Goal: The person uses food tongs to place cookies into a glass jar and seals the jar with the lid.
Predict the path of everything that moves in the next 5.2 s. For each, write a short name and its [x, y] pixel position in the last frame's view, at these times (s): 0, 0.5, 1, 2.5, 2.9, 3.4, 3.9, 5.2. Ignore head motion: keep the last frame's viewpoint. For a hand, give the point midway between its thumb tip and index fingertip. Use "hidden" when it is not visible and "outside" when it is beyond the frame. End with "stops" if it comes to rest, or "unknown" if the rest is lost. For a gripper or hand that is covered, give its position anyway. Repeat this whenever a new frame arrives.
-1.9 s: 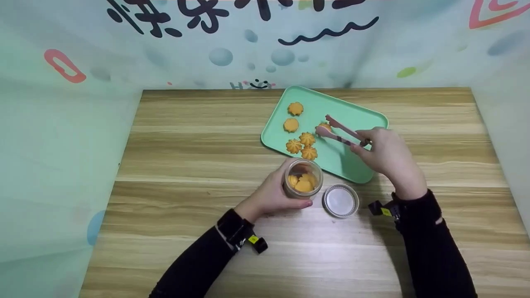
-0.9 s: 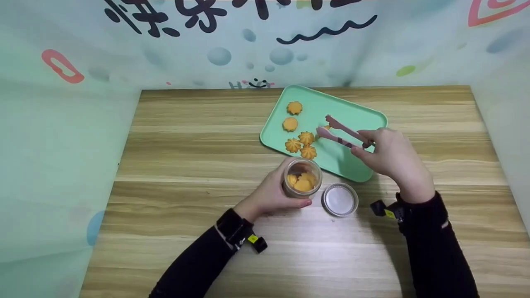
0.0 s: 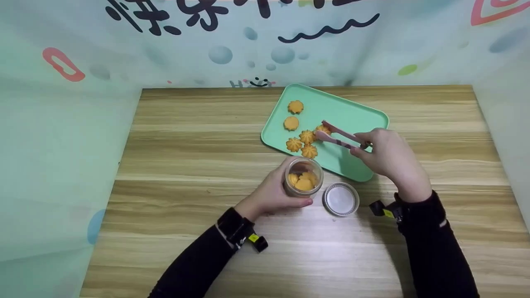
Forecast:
pink food tongs: [344, 137] [344, 138] [347, 159] [341, 172] [347, 143] [341, 151] [334, 154] [349, 144]
orange flower-shaped cookie: [323, 132] [319, 132] [309, 149] [297, 177] stops
right hand: [350, 140] [352, 143] [361, 159] [351, 171] [356, 145] [347, 151] [341, 155] [355, 149]

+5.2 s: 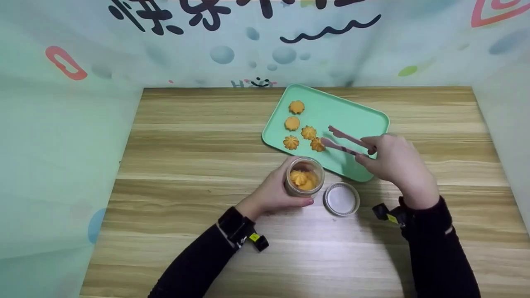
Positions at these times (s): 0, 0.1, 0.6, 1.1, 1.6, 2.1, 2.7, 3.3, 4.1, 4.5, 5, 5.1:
pink food tongs: [350, 144] [348, 145] [337, 148] [339, 146] [347, 143] [346, 177] [344, 180] [344, 180] [332, 134] [327, 139] stops
orange flower-shaped cookie: [318, 145] [318, 145] [316, 141] [316, 141] [316, 132] [304, 173] [303, 175] stops
right hand: [356, 149] [355, 151] [345, 155] [346, 149] [356, 148] [356, 176] [353, 179] [355, 178] [340, 134] [333, 138] stops

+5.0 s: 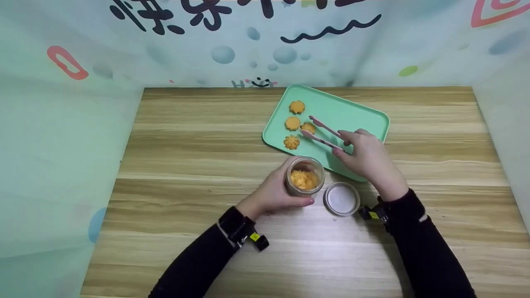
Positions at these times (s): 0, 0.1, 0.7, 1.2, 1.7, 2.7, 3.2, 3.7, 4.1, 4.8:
pink food tongs: [328, 136] [328, 135] [329, 135] [332, 135] [334, 134] [353, 171] [347, 174] [347, 170] [345, 147] [324, 142]
orange flower-shaped cookie: [308, 129] [308, 128] [309, 127] [309, 128] [309, 130] [311, 169] [311, 170] [312, 177] stops
right hand: [334, 137] [334, 136] [336, 138] [339, 139] [341, 136] [365, 174] [356, 175] [357, 171] [353, 151] [332, 139]

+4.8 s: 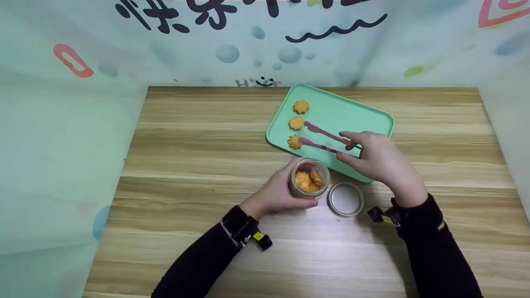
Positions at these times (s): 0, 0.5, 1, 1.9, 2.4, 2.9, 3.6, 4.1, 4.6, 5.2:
pink food tongs: [328, 142] [320, 142] [315, 142] [338, 140] [344, 137] [341, 140] [345, 138] [346, 137] [350, 135] [353, 137]
orange flower-shaped cookie: [295, 142] [295, 142] [294, 140] [315, 137] [319, 137] [321, 132] [320, 135] [323, 137] [326, 133] [328, 133]
right hand: [336, 139] [325, 139] [321, 139] [346, 141] [352, 141] [349, 143] [355, 144] [356, 143] [360, 141] [363, 141]

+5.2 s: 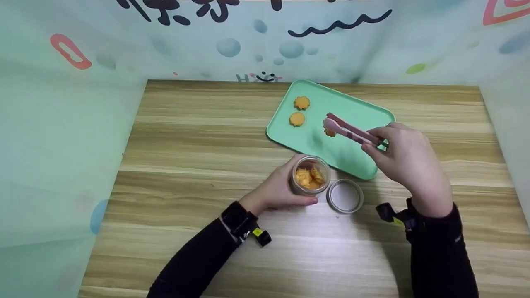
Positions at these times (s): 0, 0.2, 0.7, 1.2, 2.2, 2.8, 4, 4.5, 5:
pink food tongs: [354, 133] [353, 136] [347, 175] [348, 169] [341, 130] [323, 96] [319, 111] [334, 114] [346, 147]
orange flower-shaped cookie: [330, 130] [326, 133] [310, 173] [315, 174] stops
orange flower-shaped cookie: [301, 103] [301, 103] [301, 103] [301, 103] [301, 103] [301, 103] [295, 106] [303, 103] [305, 141]
right hand: [365, 138] [366, 142] [361, 178] [358, 172] [350, 133] [329, 99] [326, 112] [342, 117] [361, 148]

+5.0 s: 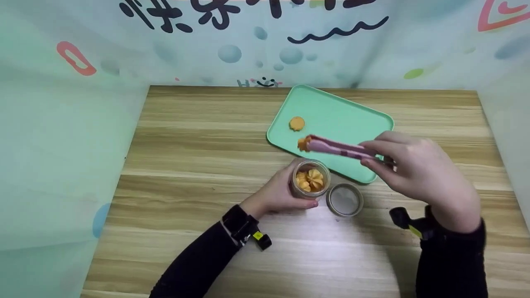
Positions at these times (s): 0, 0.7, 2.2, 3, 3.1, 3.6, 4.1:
pink food tongs: [345, 150] [349, 177] [348, 130] [317, 123] [317, 123] [316, 129] [321, 126]
orange flower-shaped cookie: [305, 145] [307, 174] [314, 180] stops
right hand: [360, 151] [362, 177] [358, 135] [324, 122] [323, 123] [325, 130] [332, 129]

